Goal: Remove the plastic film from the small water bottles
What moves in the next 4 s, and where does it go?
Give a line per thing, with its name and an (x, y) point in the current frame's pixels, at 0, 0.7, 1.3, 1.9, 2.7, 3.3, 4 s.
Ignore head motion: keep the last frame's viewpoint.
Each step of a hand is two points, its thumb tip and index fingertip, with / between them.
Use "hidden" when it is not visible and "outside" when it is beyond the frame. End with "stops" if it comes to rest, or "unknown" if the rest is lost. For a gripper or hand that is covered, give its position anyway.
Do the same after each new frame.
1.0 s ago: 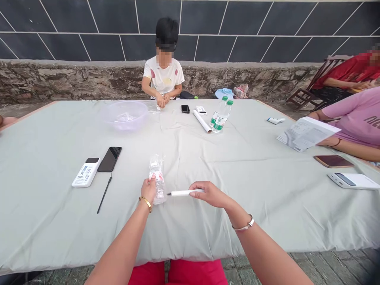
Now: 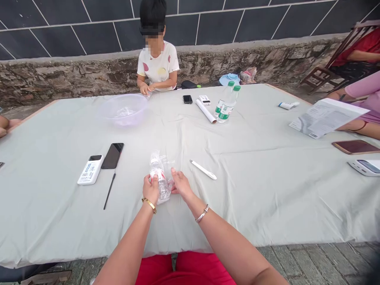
small water bottle with red label: (159, 179) (154, 181) (139, 183) (154, 182) (172, 175) (182, 148) (181, 148)
clear plastic film: (163, 178) (164, 180) (164, 185) (172, 178) (165, 177) (150, 184) (143, 195)
left hand: (155, 174)/(152, 175) (154, 177)/(144, 169) (141, 176)/(139, 175) (138, 190)/(135, 185) (145, 176)/(146, 171) (124, 194)/(125, 191) (123, 168)/(117, 170)
right hand: (171, 170)/(171, 176) (176, 178)/(178, 183) (189, 176)/(191, 169) (151, 189)/(155, 177) (169, 186)/(171, 172) (178, 154)/(186, 143) (151, 200)/(149, 202)

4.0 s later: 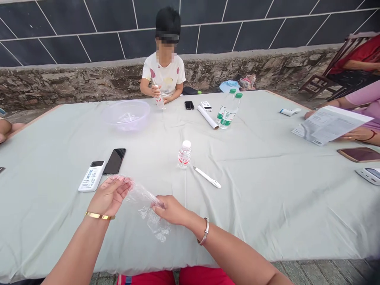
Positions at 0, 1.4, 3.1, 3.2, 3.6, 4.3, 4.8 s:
small water bottle with red label: (185, 155) (188, 118) stops
small water bottle with red label: (159, 99) (159, 99) (159, 106) (159, 106) (149, 124) (154, 198) (162, 201)
white pen-shaped cutter: (207, 177) (207, 177) hidden hidden hidden (204, 175) (181, 177)
clear plastic film: (147, 206) (153, 176) hidden hidden hidden hidden hidden
clear plastic film: (159, 99) (159, 99) (159, 105) (159, 105) (149, 124) (155, 199) (162, 201)
left hand: (126, 176)/(120, 179) (154, 173)/(154, 176) unknown
right hand: (154, 210)/(152, 211) (185, 126)/(190, 124) (163, 120)/(171, 114) (164, 121)/(171, 116) (164, 147)/(166, 148) (208, 177)/(210, 177) (181, 179)/(180, 181)

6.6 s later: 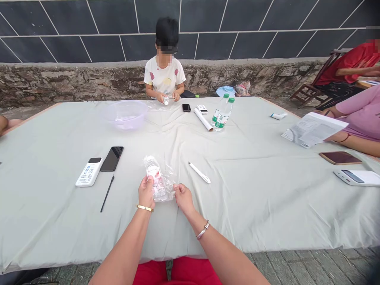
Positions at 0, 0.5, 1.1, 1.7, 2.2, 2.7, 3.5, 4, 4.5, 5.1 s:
small water bottle with red label: (156, 180) (161, 184) (157, 180) (139, 186) (125, 189) (140, 181) (185, 142) (182, 144) stops
clear plastic film: (160, 180) (168, 187) (169, 189) (163, 187) (160, 190) (163, 190) (169, 192) (165, 186) (157, 197) (162, 195)
left hand: (152, 175)/(152, 174) (166, 182)/(160, 182) (163, 184)/(159, 173) (146, 187)/(136, 174) (131, 185)/(124, 183) (146, 182)/(139, 173) (145, 194)/(146, 177) (142, 185)/(144, 187) (142, 195)/(140, 204) (160, 182)/(156, 193)
right hand: (173, 185)/(178, 193) (184, 192)/(189, 198) (186, 193)/(192, 200) (188, 194)/(193, 199) (190, 197)/(192, 200) (164, 182)/(167, 181) (179, 148)/(187, 143) (154, 200)/(147, 169) unknown

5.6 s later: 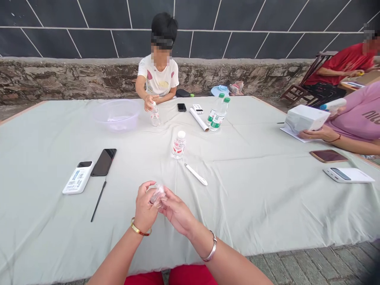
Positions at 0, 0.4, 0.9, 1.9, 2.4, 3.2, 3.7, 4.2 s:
small water bottle with red label: (154, 114) (154, 114) (154, 114) (154, 114) (153, 112) (137, 152) (138, 194) (147, 197)
small water bottle with red label: (179, 146) (179, 146) (180, 143) (178, 115) stops
white pen-shaped cutter: (196, 174) (196, 174) (196, 174) (196, 174) (196, 174) (196, 174) (195, 171) (173, 166)
clear plastic film: (157, 196) (159, 191) (136, 154) hidden hidden hidden hidden hidden
clear plastic film: (154, 114) (154, 114) (154, 114) (154, 114) (153, 112) (136, 152) (138, 192) (147, 196)
left hand: (161, 193)/(161, 193) (157, 188)/(156, 181) (140, 150)/(136, 148) (152, 161)/(152, 159) unknown
right hand: (161, 198)/(156, 187) (160, 195)/(158, 186) (177, 153)/(181, 147) (176, 123)/(182, 122) (156, 126)/(165, 120) (160, 168)/(154, 170) (190, 173)/(193, 168) (175, 169)/(175, 169)

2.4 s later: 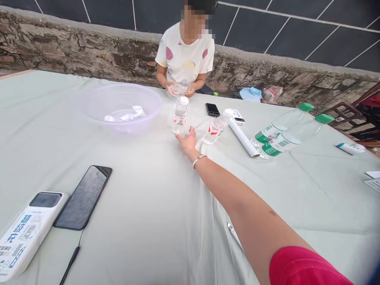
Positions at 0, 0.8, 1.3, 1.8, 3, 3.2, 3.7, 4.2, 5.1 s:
white pen-shaped cutter: (234, 234) (234, 234) (241, 245) (214, 256) outside stops
clear plastic film: (180, 117) hidden hidden hidden hidden outside outside outside outside
right hand: (175, 135)/(189, 127) (195, 284)/(173, 260) (241, 262)/(242, 242) (223, 273)/(219, 264) outside outside outside outside outside/(185, 270)

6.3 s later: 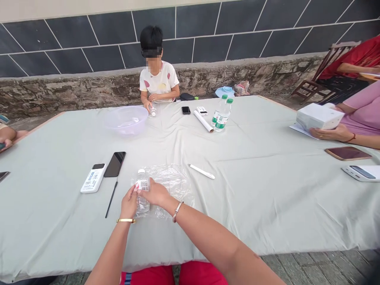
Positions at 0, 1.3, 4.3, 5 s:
small water bottle with red label: (142, 192) (184, 163) (184, 120) (184, 120)
clear plastic film: (166, 188) (151, 204) hidden (130, 118)
left hand: (137, 188)/(137, 185) (124, 210)/(122, 213) unknown
right hand: (137, 190)/(149, 179) (184, 174)/(189, 159) (168, 144)/(167, 141) (159, 126)/(165, 122)

